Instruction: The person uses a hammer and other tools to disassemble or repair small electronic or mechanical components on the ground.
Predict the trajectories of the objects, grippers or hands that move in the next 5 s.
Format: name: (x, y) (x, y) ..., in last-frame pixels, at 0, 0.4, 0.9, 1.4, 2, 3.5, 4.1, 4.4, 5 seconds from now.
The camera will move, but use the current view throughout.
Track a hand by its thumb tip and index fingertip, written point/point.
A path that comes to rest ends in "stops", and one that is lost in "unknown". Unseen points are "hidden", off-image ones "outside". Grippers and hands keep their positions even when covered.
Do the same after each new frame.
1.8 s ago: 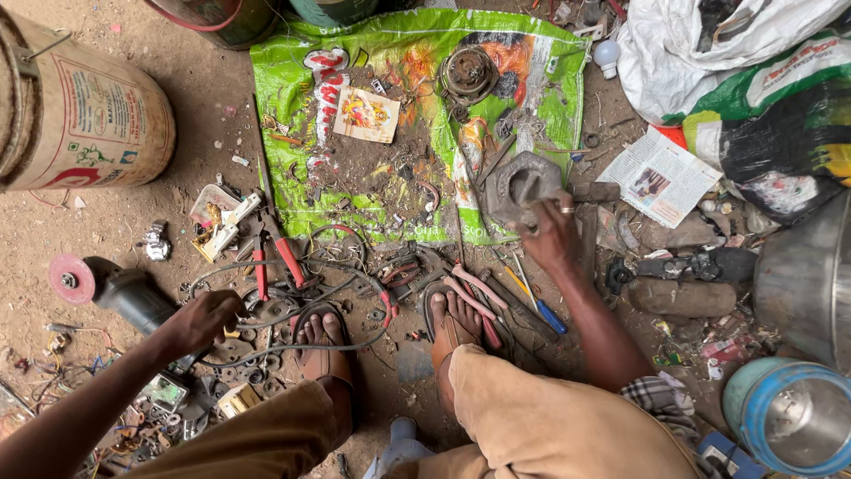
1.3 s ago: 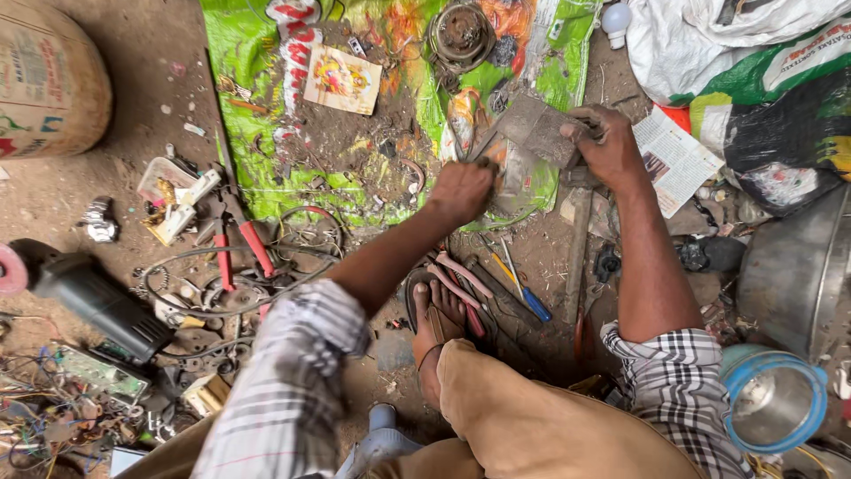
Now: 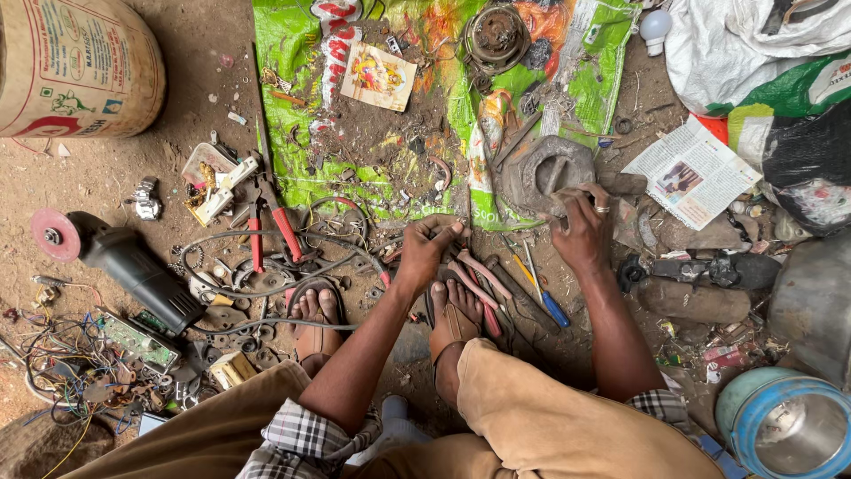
hammer with wooden handle: (616, 200) (616, 200) (616, 200) (616, 200) (616, 200) (616, 200) (616, 200) (620, 233) (556, 236)
small electrical component with metal contact: (457, 228) (509, 250) (571, 283) (569, 289) (553, 245) (539, 179) (554, 169) (554, 169) hidden
left hand: (456, 228)/(461, 229) (502, 250)/(502, 253) (431, 261)/(416, 266) (185, 272)/(185, 267) (213, 299)/(213, 294) (211, 301)/(214, 294) (218, 298)/(218, 294) stops
right hand: (548, 215)/(560, 198) (510, 261)/(514, 234) (567, 298)/(583, 257) (574, 302)/(580, 271) (558, 253)/(561, 235) (530, 185)/(535, 170) (586, 261)/(619, 250) (606, 260)/(624, 254) (556, 269)/(561, 279)

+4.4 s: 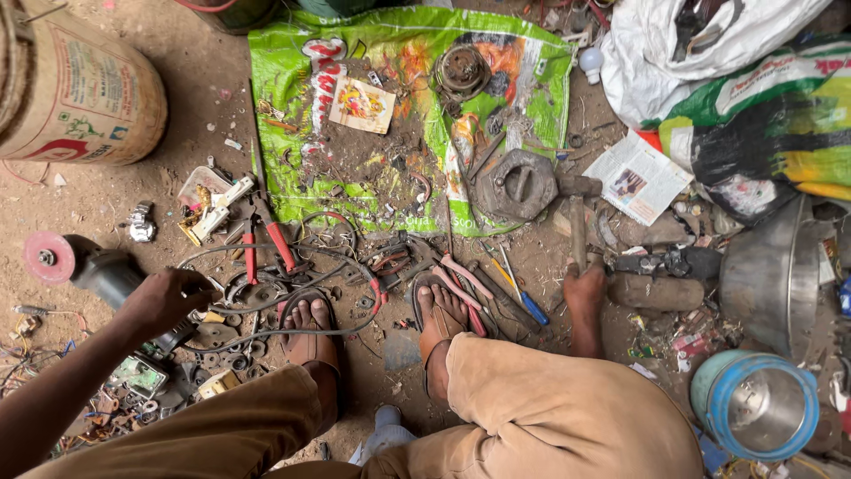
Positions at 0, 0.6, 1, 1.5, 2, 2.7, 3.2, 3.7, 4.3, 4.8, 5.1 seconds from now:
hammer with wooden handle: (577, 226) (523, 223) (535, 218) (530, 225) (553, 226) (552, 255) stops
small electrical component with metal contact: (520, 178) hidden hidden hidden hidden hidden hidden hidden hidden (378, 259) (381, 262)
left hand: (213, 297)/(212, 294) (216, 292)/(211, 290) (215, 291)/(213, 288) (219, 293)/(214, 292) (228, 290)/(222, 289) (292, 313)/(288, 316) (300, 312)/(301, 320) (308, 308)/(306, 316) (306, 298)/(303, 308) (351, 295)/(344, 262) (354, 286)/(349, 270)
right hand: (572, 263)/(587, 256) (527, 265)/(533, 276) (537, 259)/(538, 266) (536, 250)/(542, 270) (551, 276)/(560, 285) (453, 257)/(452, 247) (345, 245)/(329, 240) (392, 240)/(387, 235) (337, 195)/(334, 186) (376, 274)/(369, 250) (375, 286)/(369, 255)

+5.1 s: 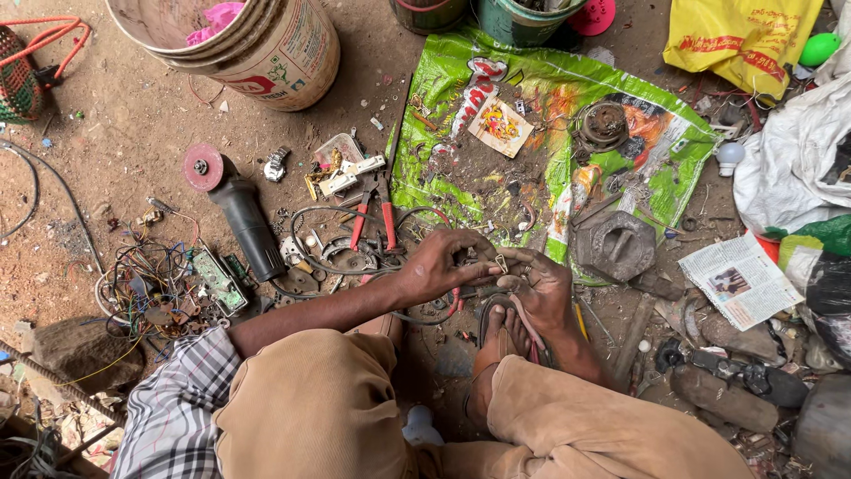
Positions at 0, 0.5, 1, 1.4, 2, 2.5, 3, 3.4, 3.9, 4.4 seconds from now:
small electrical component with metal contact: (501, 263) (496, 267) (494, 266) (497, 264) (494, 268) (528, 260) (564, 261) (569, 255) (585, 260) (602, 273)
left hand: (494, 274)/(489, 258) (493, 269)/(493, 274) (488, 267)/(486, 277) (490, 271)/(490, 269) (488, 270)/(486, 267) (465, 264)/(470, 259) (455, 199)/(470, 180) (495, 199)/(507, 186) (579, 263)/(590, 251) (605, 272)/(606, 259)
right hand: (501, 282)/(503, 252) (499, 283)/(501, 257) (505, 279)/(508, 265) (504, 277)/(508, 260) (500, 278)/(500, 265) (531, 261)/(530, 255) (569, 265)/(571, 255) (574, 262)/(574, 251) (588, 268)/(594, 256) (596, 283)/(611, 265)

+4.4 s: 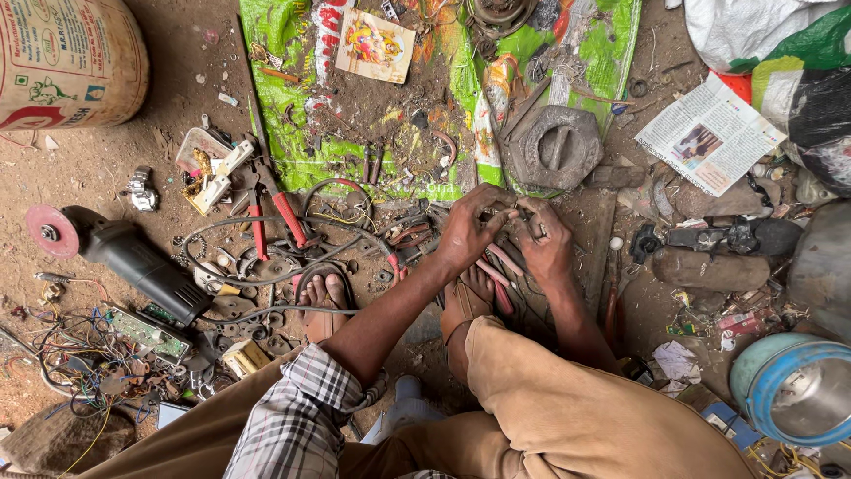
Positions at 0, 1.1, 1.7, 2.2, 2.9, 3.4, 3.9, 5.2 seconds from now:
small electrical component with metal contact: (515, 213) (543, 163) (536, 164) hidden hidden hidden hidden (534, 221)
left hand: (514, 217)/(511, 201) (498, 138)/(520, 115) (521, 174)/(530, 148) (495, 147)/(503, 139) (501, 162)/(503, 156) (504, 171)/(511, 161) (469, 187)/(466, 173) (524, 226)/(523, 215)
right hand: (516, 221)/(524, 197) (540, 175)/(545, 153) (532, 175)/(556, 147) (554, 205)/(557, 201) (555, 225)/(555, 215) (559, 185)/(560, 176) (530, 190)/(539, 187) (539, 230)/(550, 209)

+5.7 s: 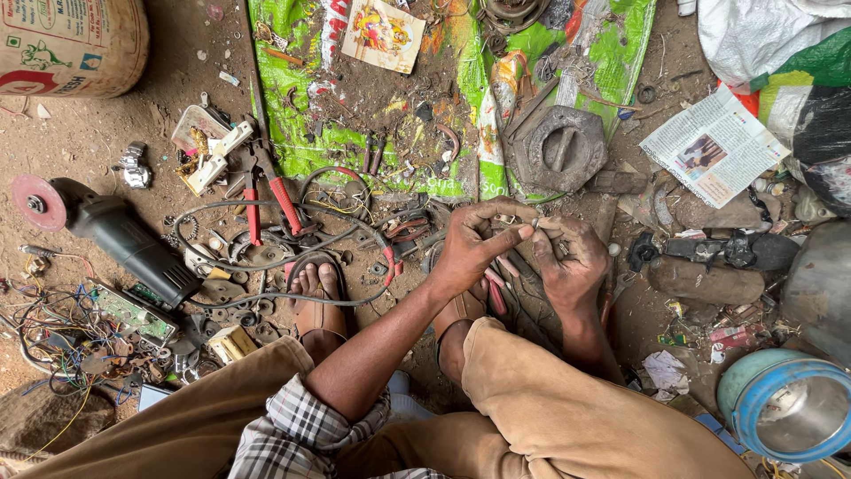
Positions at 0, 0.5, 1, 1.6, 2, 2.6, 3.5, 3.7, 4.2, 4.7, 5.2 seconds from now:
small electrical component with metal contact: (535, 225) (541, 230) (541, 233) (536, 227) (508, 212) (475, 193) (431, 170) (423, 167) (430, 183) (466, 185) (526, 160)
small rusty metal hand tool: hidden hidden hidden hidden hidden hidden hidden hidden (465, 197) (550, 197) (576, 172)
left hand: (526, 232)/(532, 220) (536, 239)/(540, 222) (534, 241)/(537, 224) (524, 233)/(528, 227) (437, 192)/(447, 175) (468, 197)/(474, 183) (428, 176)/(426, 167) (422, 172)/(418, 163) (437, 184)/(424, 176) (476, 192)/(473, 181) (520, 168)/(520, 152)
right hand: (540, 235)/(556, 220) (544, 240)/(563, 223) (547, 242)/(561, 228) (547, 236)/(550, 219) (440, 56)/(447, 62) (517, 215)/(514, 204) (521, 235)/(519, 221) (528, 231)/(525, 219) (468, 192)/(476, 187) (557, 194)/(547, 185) (575, 177)/(578, 167)

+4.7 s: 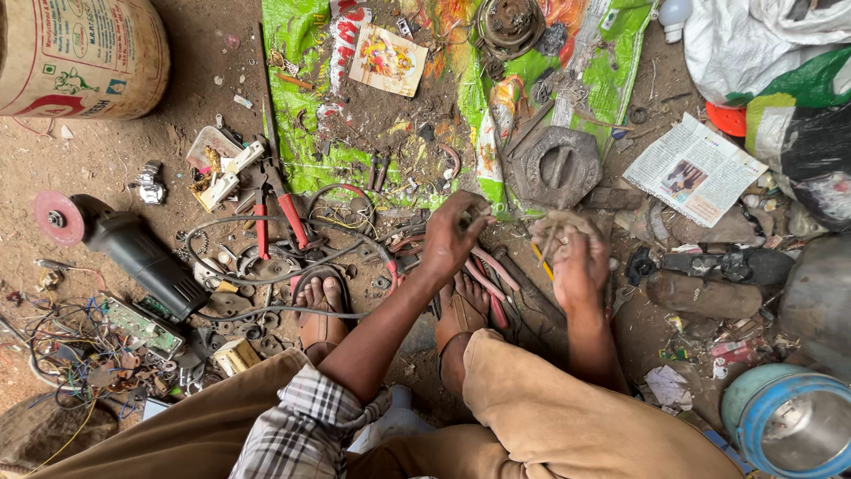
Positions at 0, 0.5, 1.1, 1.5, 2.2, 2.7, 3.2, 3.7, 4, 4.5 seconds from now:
small electrical component with metal contact: (479, 213) (535, 190) (533, 190) (533, 190) (521, 192) hidden hidden hidden hidden hidden
small rusty metal hand tool: (561, 226) (586, 203) (569, 189) (567, 182) (555, 184) (556, 180) (558, 175) (559, 171) (561, 167) (560, 175)
left hand: (488, 220)/(486, 209) (529, 197)/(530, 182) (526, 194)/(526, 179) (523, 197)/(527, 180) (515, 199)/(517, 183) unknown
right hand: (567, 223)/(557, 215) (585, 208)/(587, 198) (573, 195)/(565, 185) (565, 189)/(559, 184) (555, 190)/(547, 181) (415, 202)/(408, 195) (417, 197)/(416, 191) (555, 177)/(557, 169) (554, 177)/(556, 164) (542, 185)/(545, 177)

